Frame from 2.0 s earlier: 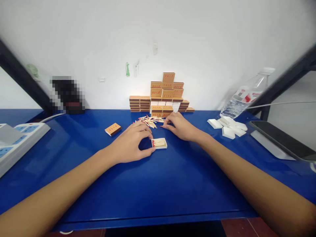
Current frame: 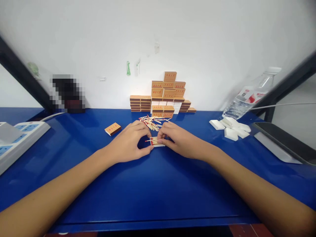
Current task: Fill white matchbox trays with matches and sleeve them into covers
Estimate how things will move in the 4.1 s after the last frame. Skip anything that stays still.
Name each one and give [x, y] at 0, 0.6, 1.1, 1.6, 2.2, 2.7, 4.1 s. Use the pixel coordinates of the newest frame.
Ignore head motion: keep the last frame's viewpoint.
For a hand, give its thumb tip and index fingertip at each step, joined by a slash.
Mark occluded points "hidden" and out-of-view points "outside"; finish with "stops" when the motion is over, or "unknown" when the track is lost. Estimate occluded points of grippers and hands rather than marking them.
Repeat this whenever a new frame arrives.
red-tipped wooden match: [151, 140] [147, 145] [148, 143] [161, 143] hidden hidden hidden
red-tipped wooden match: hidden hidden hidden [163, 130] [165, 129] [158, 142] hidden
left hand: [152, 147]/[153, 141] [156, 150]/[157, 142] [148, 143]/[145, 145] [160, 140]/[158, 141] [158, 151]/[156, 143] [157, 149]/[155, 142] [146, 131]/[142, 134]
right hand: [159, 140]/[161, 143] [154, 140]/[156, 141] [166, 124]/[167, 127] [165, 133]/[168, 137] [169, 128]/[171, 131] [164, 133]/[165, 135] [168, 123]/[167, 126]

